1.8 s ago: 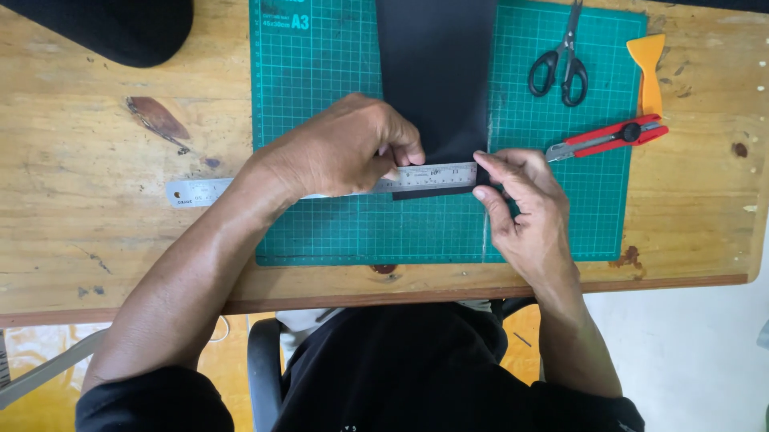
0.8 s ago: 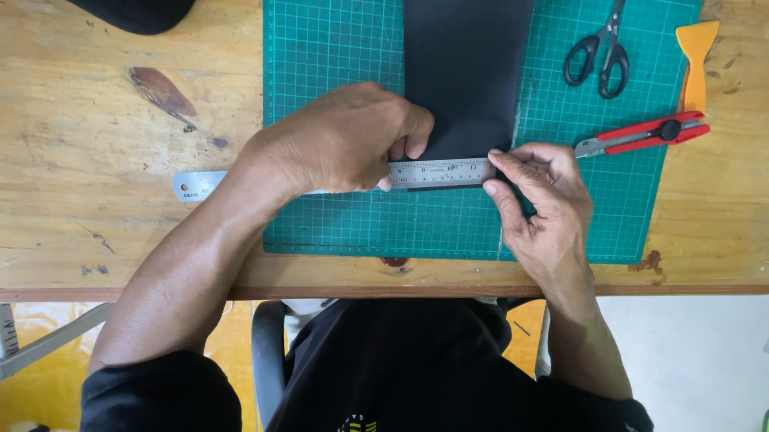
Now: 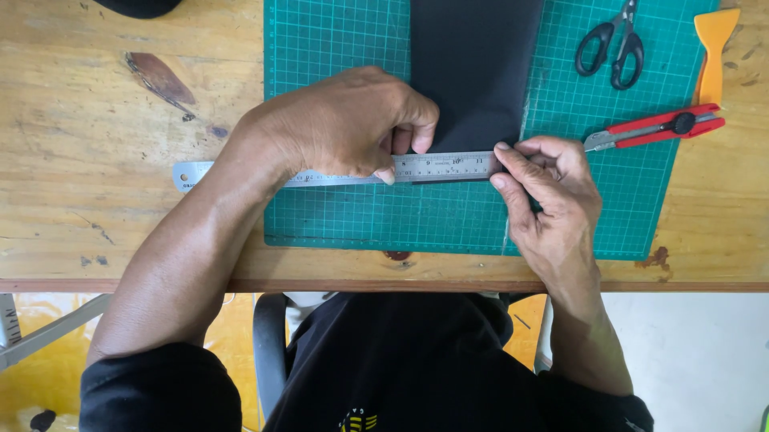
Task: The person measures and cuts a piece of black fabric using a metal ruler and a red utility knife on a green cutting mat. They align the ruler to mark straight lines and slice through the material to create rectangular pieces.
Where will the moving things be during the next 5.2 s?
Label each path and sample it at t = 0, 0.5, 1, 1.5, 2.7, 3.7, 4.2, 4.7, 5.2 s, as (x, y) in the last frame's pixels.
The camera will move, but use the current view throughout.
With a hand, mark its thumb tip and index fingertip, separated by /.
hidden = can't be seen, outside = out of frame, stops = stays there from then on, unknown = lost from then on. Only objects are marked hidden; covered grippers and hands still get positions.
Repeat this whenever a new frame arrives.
right hand: (496, 171)/(500, 145) (497, 170)/(498, 144) (497, 168)/(498, 145) (497, 169)/(497, 146) (508, 167)/(500, 144) (507, 167)/(498, 145) (526, 166)/(515, 145) (503, 165)/(505, 154) (501, 164)/(505, 153)

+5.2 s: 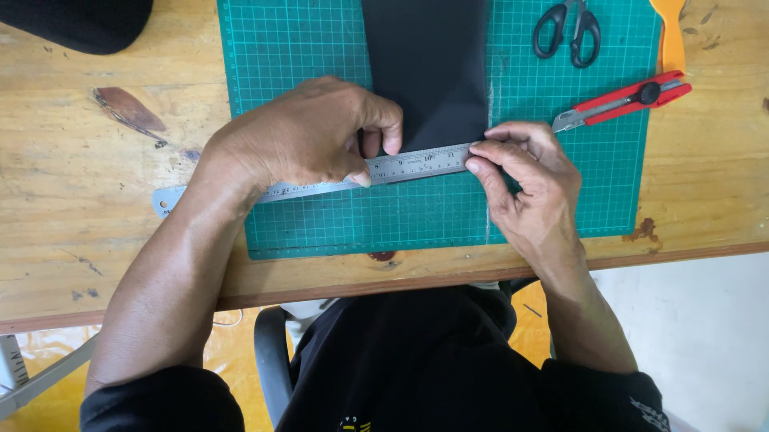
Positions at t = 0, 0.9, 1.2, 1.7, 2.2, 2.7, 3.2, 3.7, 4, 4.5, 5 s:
red utility knife: (622, 102) (622, 102) (622, 102) (622, 102) (622, 102) (622, 102) (622, 102) (622, 102) (616, 108) (621, 178) (506, 238)
left hand: (362, 184)/(386, 161) (362, 188)/(385, 163) (361, 188)/(384, 163) (360, 186)/(385, 161) (361, 186)/(385, 162) (364, 184)/(387, 163) (378, 161)/(394, 160) (436, 165)/(436, 176) (438, 170)/(462, 169) (443, 165)/(458, 167) (448, 167)/(462, 166)
right hand: (469, 155)/(471, 144) (466, 156)/(470, 145) (466, 157)/(469, 146) (466, 156)/(470, 145) (469, 157)/(471, 146) (479, 158)/(470, 144) (480, 166)/(463, 154) (538, 139)/(531, 123) (614, 113)/(600, 84) (617, 170)/(630, 173) (496, 218)/(504, 187)

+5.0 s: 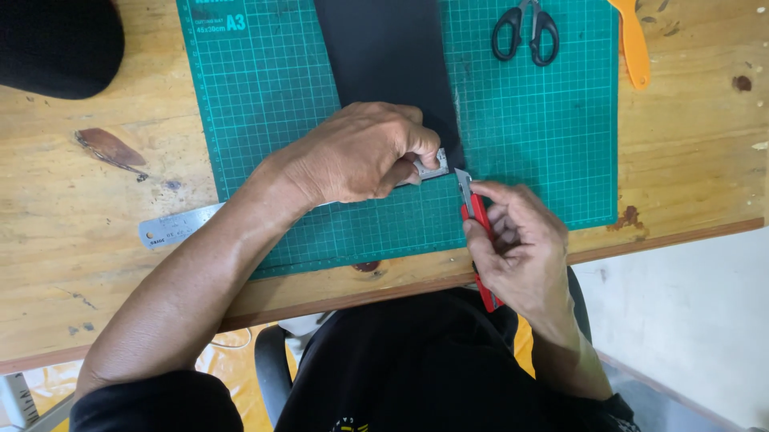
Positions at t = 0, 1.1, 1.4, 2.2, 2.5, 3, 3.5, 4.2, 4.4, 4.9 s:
red utility knife: (478, 238) (478, 234) (477, 234) (474, 231) (478, 228) (477, 235) (478, 229) (477, 235) (478, 236) (505, 247)
right hand: (468, 218)/(470, 188) (464, 220)/(460, 179) (463, 222)/(456, 176) (464, 214)/(458, 170) (473, 219)/(452, 171) (473, 226)/(457, 177) (469, 213)/(475, 183) (468, 214)/(457, 181) (473, 219)/(458, 182) (493, 225)/(491, 194)

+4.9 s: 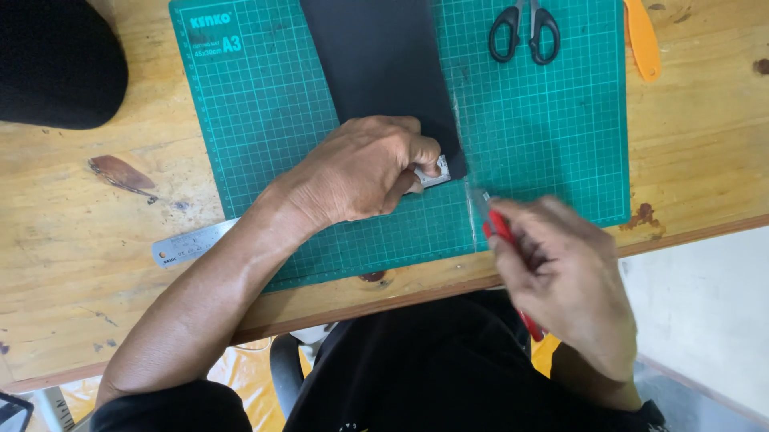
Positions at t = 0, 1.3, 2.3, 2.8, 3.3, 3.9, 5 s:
metal ruler: (302, 211) (293, 214) (256, 164) (246, 162) (235, 161) (221, 151) (224, 161)
black fabric strip: (384, 77) (384, 77) (407, 203) stops
red utility knife: (509, 254) (576, 134) stops
left hand: (409, 172)/(430, 178) (399, 197)/(413, 169) (316, 133)/(314, 136) (308, 133)/(305, 120) (280, 125)/(300, 118) (260, 115)/(273, 104) (270, 126)/(290, 116)
right hand: (495, 234)/(491, 202) (460, 164)/(450, 163) (501, 274)/(491, 271) (425, 138)/(426, 114) (386, 106)/(380, 62) (376, 125)/(399, 73) (374, 127)/(379, 68)

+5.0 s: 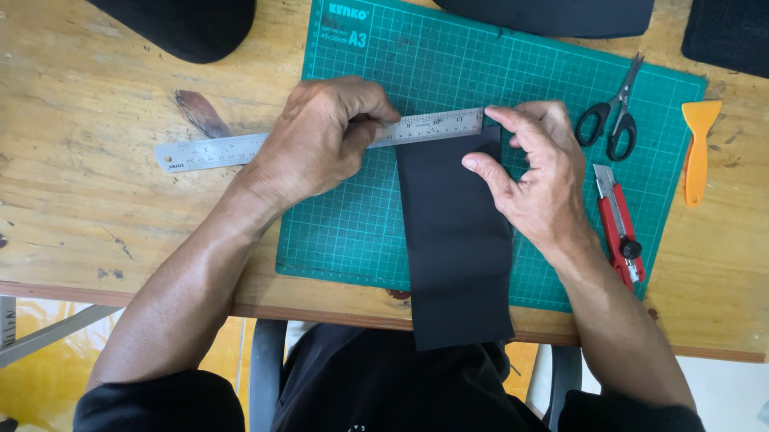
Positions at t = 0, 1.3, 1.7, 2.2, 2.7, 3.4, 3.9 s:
right hand: (462, 158)/(489, 110) (463, 158)/(492, 124) (463, 158)/(492, 119) (462, 159)/(490, 116) (463, 156)/(498, 127) stops

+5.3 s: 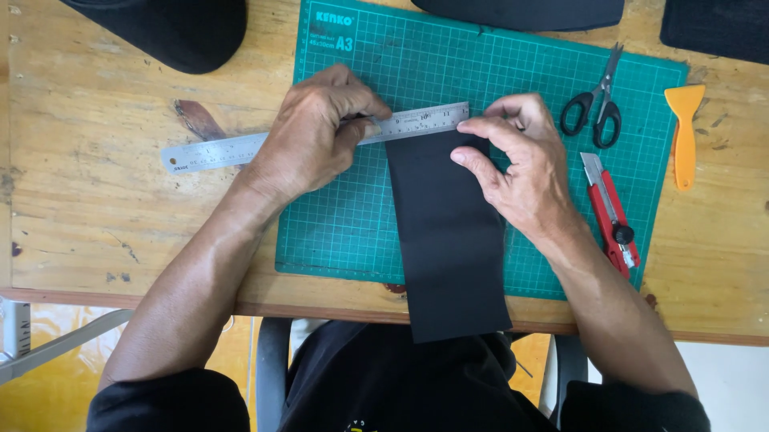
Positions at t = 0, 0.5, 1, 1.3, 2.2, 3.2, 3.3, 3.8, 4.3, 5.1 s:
left hand: (367, 123)/(388, 115) (371, 124)/(397, 114) (367, 143)/(399, 113) (370, 142)/(400, 112) (369, 142)/(399, 113) (368, 140)/(400, 110) (368, 140)/(400, 110) (368, 139)/(401, 110) (369, 142)/(400, 111) (363, 117)/(411, 113)
right hand: (453, 152)/(463, 124) (452, 150)/(459, 126) (453, 150)/(459, 124) (465, 143)/(492, 120) (467, 145)/(476, 125) (473, 153)/(496, 136) (473, 155)/(496, 138) (475, 153)/(493, 137) (479, 151)/(478, 124) (482, 155)/(458, 126)

